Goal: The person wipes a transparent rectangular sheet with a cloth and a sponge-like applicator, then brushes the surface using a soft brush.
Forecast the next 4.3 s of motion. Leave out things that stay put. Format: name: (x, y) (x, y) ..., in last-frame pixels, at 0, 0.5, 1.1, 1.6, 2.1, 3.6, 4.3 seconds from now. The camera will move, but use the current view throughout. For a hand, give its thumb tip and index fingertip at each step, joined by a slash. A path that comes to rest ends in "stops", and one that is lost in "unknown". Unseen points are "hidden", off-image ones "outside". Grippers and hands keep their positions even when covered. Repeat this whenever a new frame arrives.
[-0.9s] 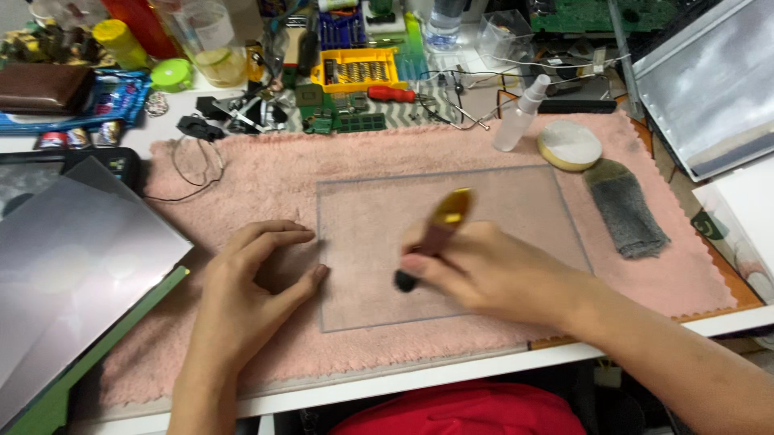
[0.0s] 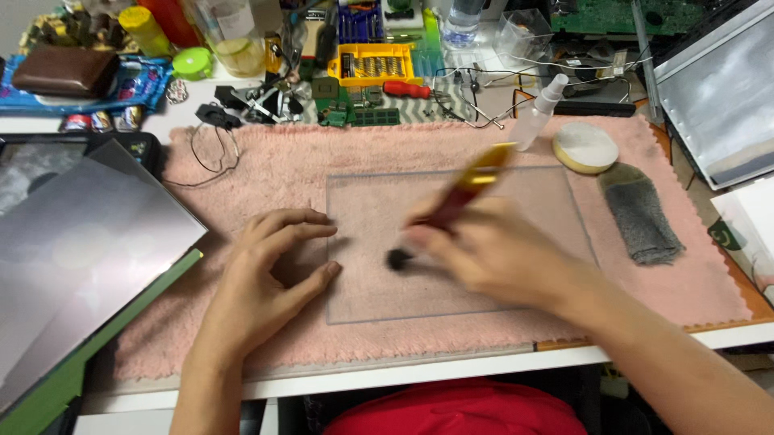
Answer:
red and gold handled brush: (450, 207) (449, 206) (678, 191) (375, 194) (543, 185) (629, 163) (320, 199)
left hand: (337, 268)/(340, 237) (326, 268)/(336, 232) (329, 260)/(336, 234) (328, 258)/(333, 231) (326, 263)/(331, 231) (319, 269)/(315, 224) (327, 289)/(315, 215)
right hand: (414, 238)/(406, 236) (422, 235)/(419, 241) (634, 210)/(611, 212) (353, 222)/(354, 233) (509, 211)/(497, 212) (592, 186)/(578, 197) (312, 220)/(332, 224)

